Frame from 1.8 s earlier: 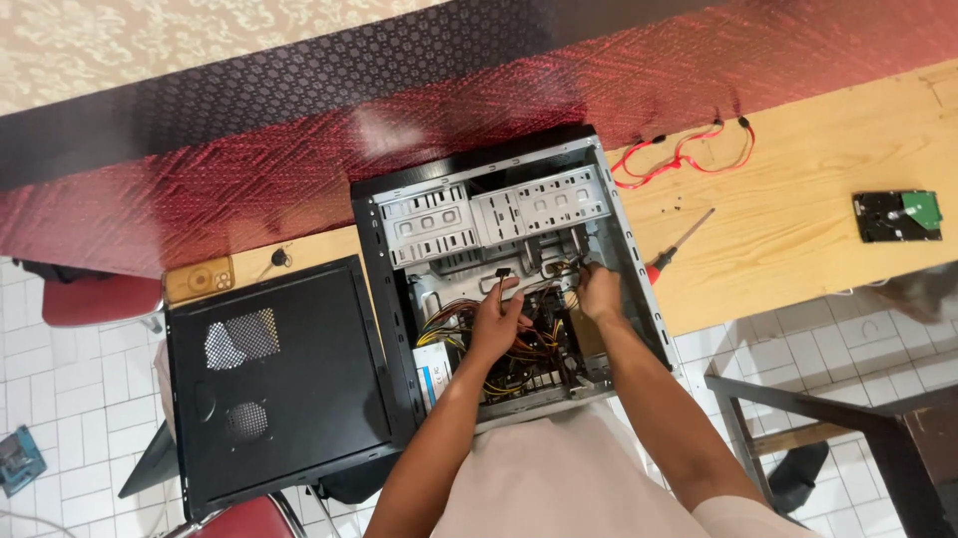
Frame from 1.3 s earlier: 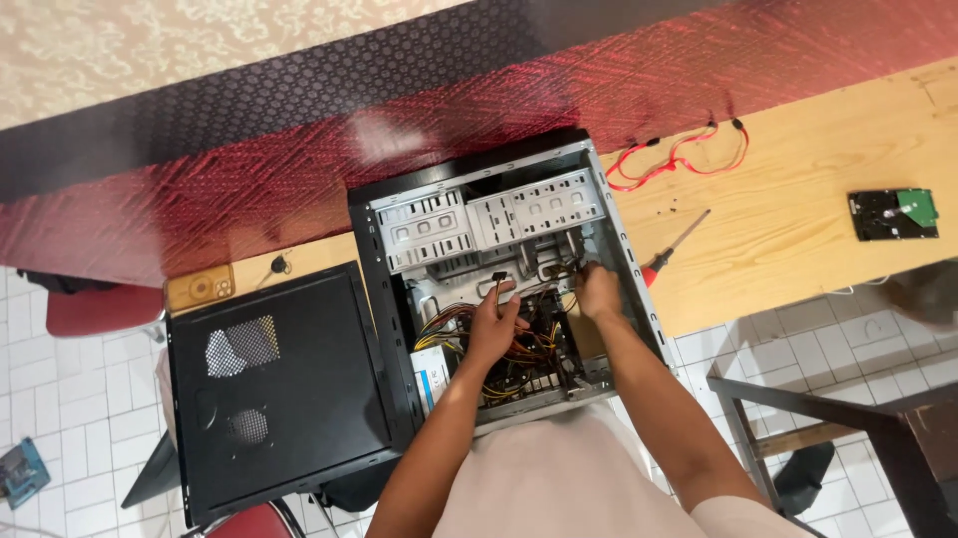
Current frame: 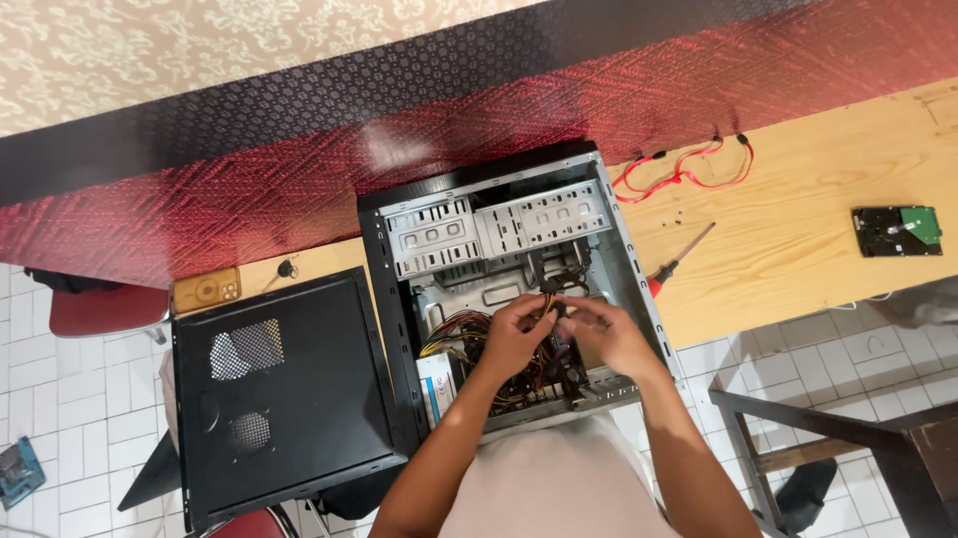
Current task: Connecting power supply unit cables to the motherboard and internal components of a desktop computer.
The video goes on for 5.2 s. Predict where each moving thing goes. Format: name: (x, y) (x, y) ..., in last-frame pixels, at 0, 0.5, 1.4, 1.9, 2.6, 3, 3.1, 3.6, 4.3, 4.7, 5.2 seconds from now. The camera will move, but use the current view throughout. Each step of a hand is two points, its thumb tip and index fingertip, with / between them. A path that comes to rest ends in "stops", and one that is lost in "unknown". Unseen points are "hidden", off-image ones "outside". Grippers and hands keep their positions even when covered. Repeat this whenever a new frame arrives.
multicolored power supply cable bundle: (539, 323) (514, 331) (519, 329) (521, 330) (526, 333) (527, 329) (527, 330) (524, 334) (532, 320) (544, 319) (541, 327)
left hand: (556, 311)/(560, 296) (515, 294)/(513, 287) (519, 294)/(519, 289) (520, 297)/(520, 293) (529, 301)/(527, 294) (528, 297)/(527, 291) (528, 297)/(527, 291) (524, 296)/(523, 291) (530, 299)/(536, 296) (545, 300)/(556, 304) (546, 303)/(550, 302)
right hand: (565, 326)/(558, 301) (583, 294)/(585, 290) (583, 287)/(584, 282) (587, 284)/(587, 278) (585, 290)/(585, 282) (583, 290)/(584, 284) (582, 290)/(584, 284) (581, 292)/(586, 290) (547, 296)/(546, 281) (537, 300)/(539, 289) (549, 297)/(546, 291)

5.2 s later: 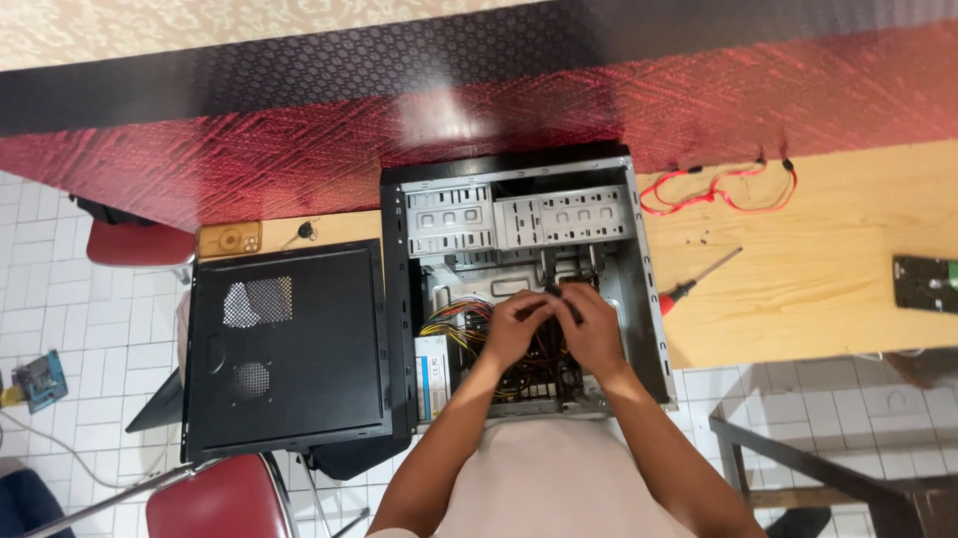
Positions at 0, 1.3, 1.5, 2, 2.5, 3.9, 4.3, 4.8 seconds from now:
multicolored power supply cable bundle: (542, 326) (511, 327) (506, 320) (520, 339) stops
left hand: (551, 303)/(556, 302) (508, 301)/(513, 288) (490, 299)/(509, 279) (546, 306)/(542, 292) stops
right hand: (555, 297)/(553, 291) (597, 278)/(601, 271) (576, 284)/(575, 284) (567, 299)/(569, 305) (562, 300)/(560, 305) (556, 299)/(559, 301) stops

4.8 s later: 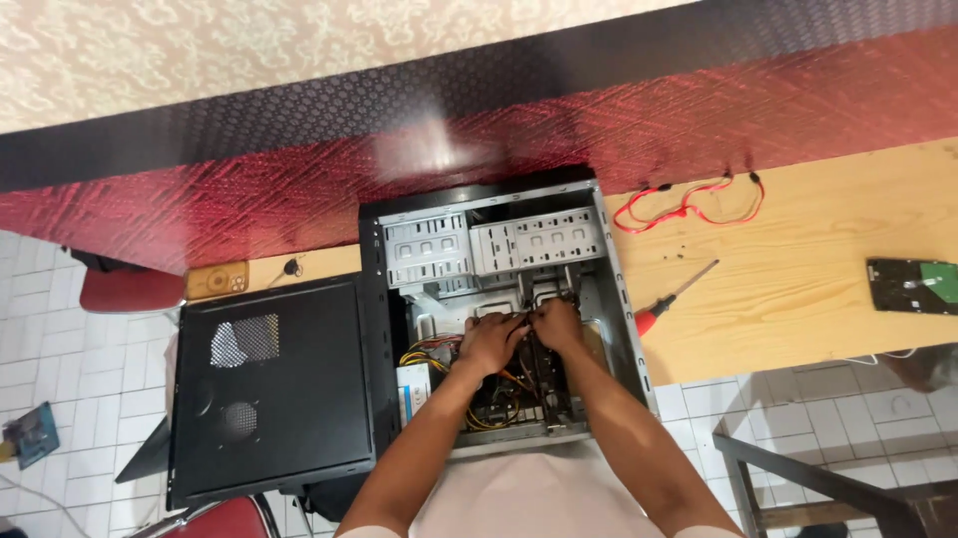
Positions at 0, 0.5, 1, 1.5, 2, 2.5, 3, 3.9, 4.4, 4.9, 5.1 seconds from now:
multicolored power supply cable bundle: (506, 368) (507, 368) (508, 367) (499, 353) (494, 353) (495, 355) (498, 356) (482, 339) (479, 337) (484, 336) (486, 341)
left hand: (526, 326)/(524, 316) (526, 328)/(524, 317) (527, 329)/(525, 320) (517, 322)/(520, 328) (503, 318)/(505, 322) (524, 331)/(519, 322) (513, 321)/(512, 324) (506, 355)/(501, 339) (490, 367)/(481, 357) (506, 376)/(493, 365) (505, 382)/(490, 365)
right hand: (535, 315)/(536, 315) (537, 313)/(535, 315) (535, 314)/(535, 314) (551, 325)/(546, 322) (548, 332)/(536, 319) (539, 324)/(539, 319) (541, 319)/(537, 317) (535, 318)/(547, 321) (532, 300)/(544, 301) (540, 298)/(551, 301) (543, 304)/(549, 301)

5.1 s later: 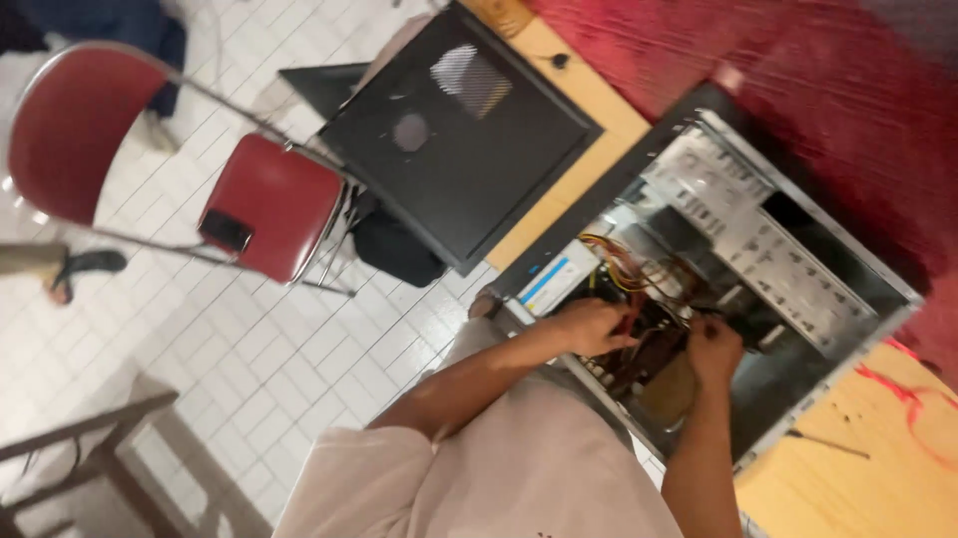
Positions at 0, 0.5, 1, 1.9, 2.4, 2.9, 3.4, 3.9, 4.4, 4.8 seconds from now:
multicolored power supply cable bundle: (635, 293) (632, 294) (630, 303) (633, 284) (610, 279) (600, 282) stops
left hand: (639, 344)/(631, 316) (625, 345)/(623, 325) (625, 337)/(637, 312) (614, 272)/(612, 262) (617, 327)/(613, 318) (606, 348)/(572, 322) (576, 296)/(567, 303) (571, 297)/(575, 289) (587, 291)/(579, 293) (579, 294)/(575, 299)
right hand: (699, 319)/(702, 321) (689, 318)/(690, 325) (695, 317)/(692, 321) (602, 322)/(616, 311) (573, 345)/(572, 350) (611, 316)/(602, 301) (570, 346)/(576, 361) (572, 343)/(565, 358) (577, 325)/(559, 337) (546, 335)/(551, 346)

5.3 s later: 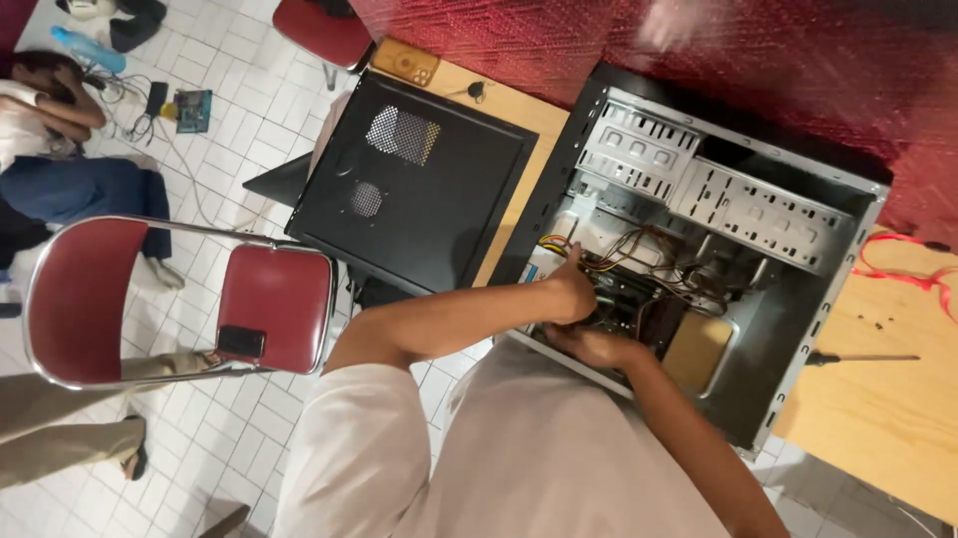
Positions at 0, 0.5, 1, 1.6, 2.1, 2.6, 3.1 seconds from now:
left hand: (563, 311)/(561, 314) (575, 294)/(571, 295) (583, 292)/(578, 291) (574, 288)/(572, 291) (570, 282)/(570, 282) (589, 319)/(587, 306) (586, 351)/(596, 304)
right hand: (541, 324)/(542, 344) (538, 336)/(541, 334) (541, 339)/(537, 339) (541, 337)/(550, 350) (554, 338)/(553, 345) (630, 318)/(623, 301) (595, 346)/(606, 305)

